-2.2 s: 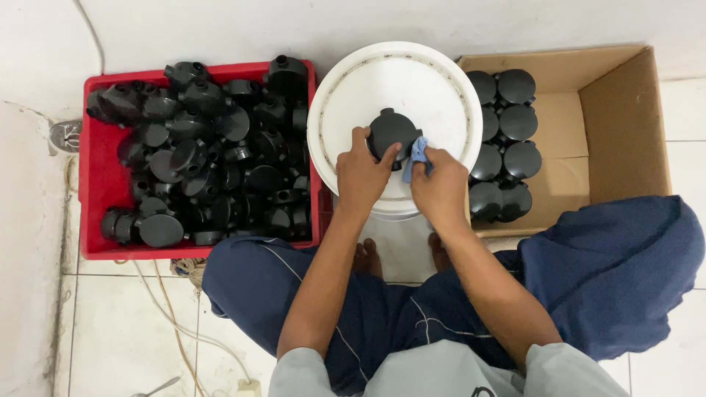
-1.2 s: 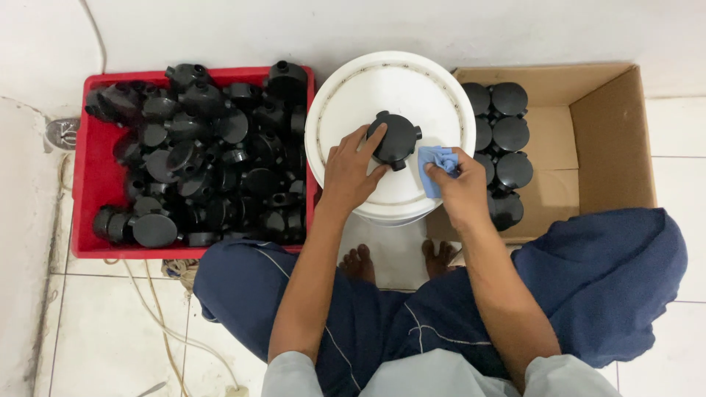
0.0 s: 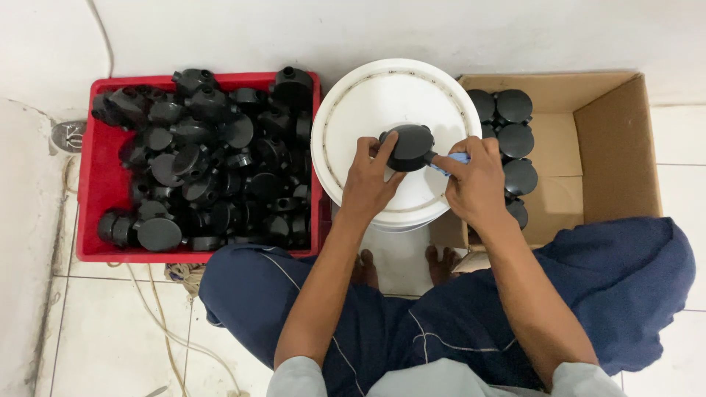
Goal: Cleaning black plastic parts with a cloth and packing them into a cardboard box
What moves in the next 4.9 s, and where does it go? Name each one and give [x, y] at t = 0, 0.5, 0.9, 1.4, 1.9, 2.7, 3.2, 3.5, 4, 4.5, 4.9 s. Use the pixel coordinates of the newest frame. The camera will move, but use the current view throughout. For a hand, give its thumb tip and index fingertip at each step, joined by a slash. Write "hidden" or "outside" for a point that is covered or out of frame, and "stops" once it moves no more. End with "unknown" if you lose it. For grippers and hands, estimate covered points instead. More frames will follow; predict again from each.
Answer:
blue cleaning cloth: [450, 162] [440, 144] [433, 140] [412, 162] [418, 165] [422, 169] [426, 186] [428, 166] [439, 171] [439, 159] [418, 179]
left hand: [400, 170]/[394, 135] [403, 166]/[398, 136] [400, 162]/[394, 138] [400, 162]/[395, 138] [396, 158]/[396, 130] [402, 162]/[404, 135] [396, 161]/[407, 140] [396, 165]/[403, 137] [387, 154]/[394, 132] [398, 158]/[396, 138] [393, 157]/[399, 145]
right hand: [458, 169]/[436, 162] [452, 153]/[442, 133] [441, 147]/[425, 128] [412, 174]/[394, 160] [428, 169]/[423, 152] [431, 171]/[422, 158] [424, 176]/[425, 174] [433, 172]/[414, 168] [436, 166]/[433, 157] [442, 155]/[437, 142] [418, 176]/[411, 166]

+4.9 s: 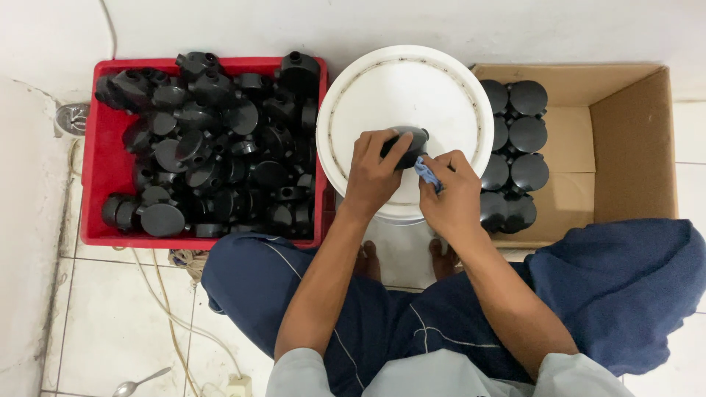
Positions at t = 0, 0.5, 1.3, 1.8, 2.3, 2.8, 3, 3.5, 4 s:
blue cleaning cloth: [427, 173] [444, 161] [428, 151] [423, 148] [416, 149] [414, 150] [437, 154] [430, 161] [433, 168]
round black plastic part: [407, 147] [412, 147] [410, 135] [410, 135] [410, 135] [409, 133] [413, 134] [402, 118] [456, 125]
left hand: [402, 149]/[409, 136] [409, 153]/[415, 136] [418, 167]/[390, 107] [412, 170]/[389, 112] [404, 162]/[385, 113] [398, 162]/[384, 114] [416, 167]/[389, 110] [410, 143]/[401, 107] [448, 165]/[440, 125]
right hand: [427, 170]/[420, 159] [445, 167]/[427, 163] [437, 163]/[422, 148] [427, 163]/[409, 155] [417, 163]/[400, 160] [418, 167]/[401, 163] [444, 170]/[430, 151] [430, 179]/[426, 156] [458, 149]/[475, 114]

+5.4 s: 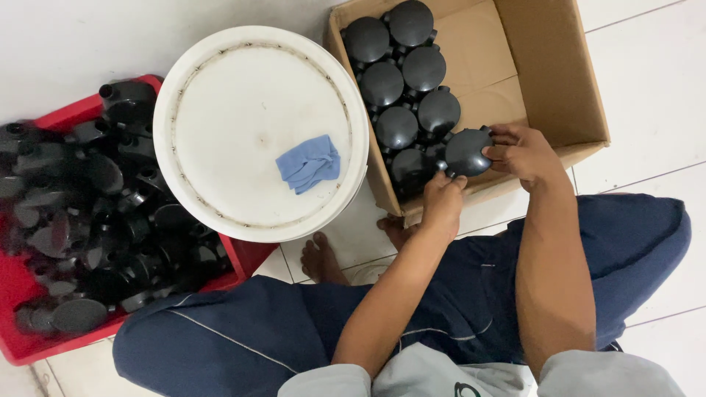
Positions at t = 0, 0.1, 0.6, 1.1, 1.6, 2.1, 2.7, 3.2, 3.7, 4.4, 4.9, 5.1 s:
round black plastic part: [469, 152] [463, 154] [451, 155] [448, 151] [447, 149] [446, 150] [453, 149] stops
left hand: [464, 173]/[461, 166] [459, 175]/[455, 174] [453, 163]/[442, 166] [456, 161]/[440, 164] [435, 152]/[416, 153] [407, 163]/[389, 162] [398, 161]/[403, 164] [406, 162]/[394, 163] [416, 165]/[392, 162] [421, 85]/[399, 74] [407, 64]/[394, 42] [408, 43]/[391, 24]
right hand: [484, 152]/[492, 128] [483, 154]/[482, 129] [467, 139]/[464, 129] [453, 150]/[465, 123] [449, 126]/[466, 111] [444, 160]/[463, 142] [457, 185]/[478, 168] [459, 182]/[482, 160] [464, 181]/[480, 162] [607, 102]/[611, 66] [452, 21]/[454, 15] [434, 13]/[437, 7]

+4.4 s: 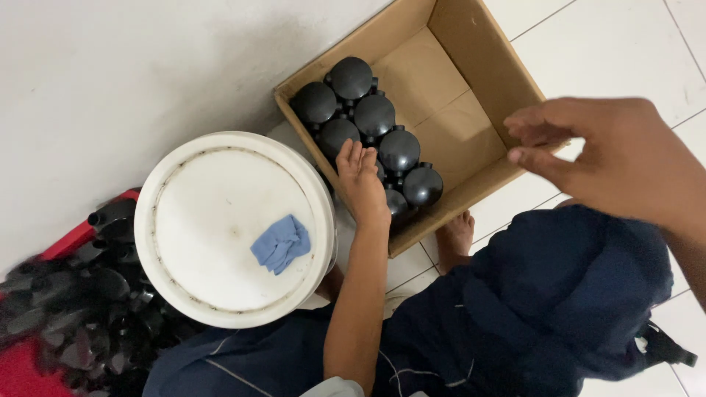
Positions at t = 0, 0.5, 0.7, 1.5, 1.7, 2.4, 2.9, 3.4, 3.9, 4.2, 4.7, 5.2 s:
round black plastic part: [351, 77] [351, 77] [351, 77] [404, 61] [414, 70] [392, 79] [388, 77] [387, 78] [385, 77] [385, 67] stops
round black plastic part: [374, 115] [374, 115] [374, 115] [374, 115] [374, 115] [374, 115] [374, 115] [374, 115] [374, 115] [374, 115] [371, 115] [418, 84]
left hand: [370, 151]/[351, 141] [358, 127]/[341, 110] [354, 108]/[335, 95] [403, 72]/[380, 63] [443, 95]/[423, 84] [411, 94]/[398, 97] [409, 90]/[397, 89] [409, 89]/[394, 95] [413, 95]/[398, 101] [403, 61]/[378, 70] [386, 107]/[356, 110] [417, 80]/[392, 87]
right hand: [518, 164]/[514, 130] [387, 83]/[388, 74] [371, 76]/[373, 68] [420, 58]/[422, 44] [429, 69]/[432, 65] [407, 78]/[407, 69] [405, 83]/[401, 67] [404, 81]/[399, 61] [403, 79]/[401, 56] [406, 64]/[405, 58] [381, 104]/[384, 99] [431, 75]/[432, 72]

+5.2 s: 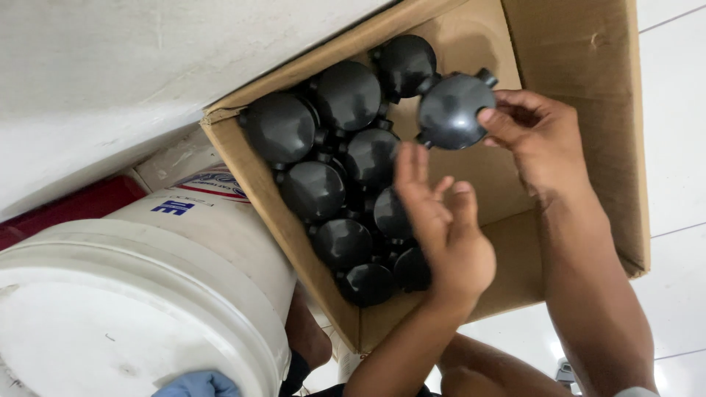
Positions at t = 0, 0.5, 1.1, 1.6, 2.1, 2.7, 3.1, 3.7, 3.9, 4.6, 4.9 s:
round black plastic part: [413, 269] [413, 269] [413, 269] [413, 269] [413, 269] [413, 269] [413, 269] [413, 269] [413, 269] [479, 329] [516, 285]
round black plastic part: [456, 111] [434, 130] [423, 120] stops
round black plastic part: [393, 213] [393, 213] [393, 213] [393, 213] [413, 210] [452, 176] [440, 170] stops
left hand: [457, 186]/[409, 149] [465, 157]/[441, 150] [465, 154]/[424, 149] [412, 218]/[366, 186] [440, 221]/[392, 183] [503, 231]/[451, 202] [484, 206]/[430, 201] [464, 258]/[424, 216] [424, 273]/[385, 235] [447, 299]/[423, 254] [476, 285]/[456, 245]
right hand: [482, 113]/[485, 100] [447, 126]/[459, 112] [437, 118]/[444, 106] [429, 171]/[424, 156] [430, 203]/[425, 182] [470, 181]/[479, 166] [456, 169]/[466, 157] [464, 191]/[459, 182] [454, 252]/[443, 242] [459, 266]/[458, 255] [523, 243]/[511, 219]

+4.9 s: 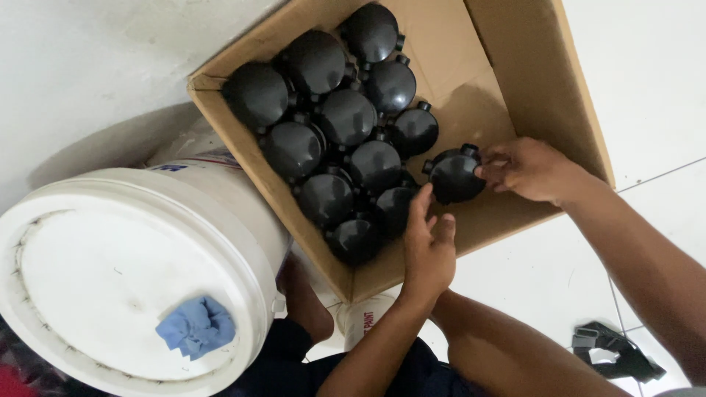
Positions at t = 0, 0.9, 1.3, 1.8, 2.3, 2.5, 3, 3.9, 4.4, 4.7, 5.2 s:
round black plastic part: [456, 176] [435, 168] stops
round black plastic part: [396, 207] [396, 207] [396, 207] [396, 207] [408, 212] [441, 187] [463, 100] [435, 16] [435, 7] [423, 6] [416, 8]
left hand: [448, 218]/[428, 186] [463, 172]/[466, 171] [474, 172]/[466, 169] [403, 240]/[375, 215] [394, 227]/[371, 202] [391, 209]/[375, 185] [451, 131]/[441, 115] [430, 84]/[416, 60] [424, 82]/[419, 53] [406, 78]/[382, 51] [402, 73]/[381, 51]
right hand: [491, 177]/[480, 160] [457, 161]/[453, 154] [464, 160]/[458, 149] [412, 205]/[415, 186] [419, 207]/[423, 190] [442, 165]/[435, 154] [469, 105]/[472, 83] [450, 23]/[448, 29] [452, 28]/[471, 7] [449, 29]/outside [438, 40]/outside

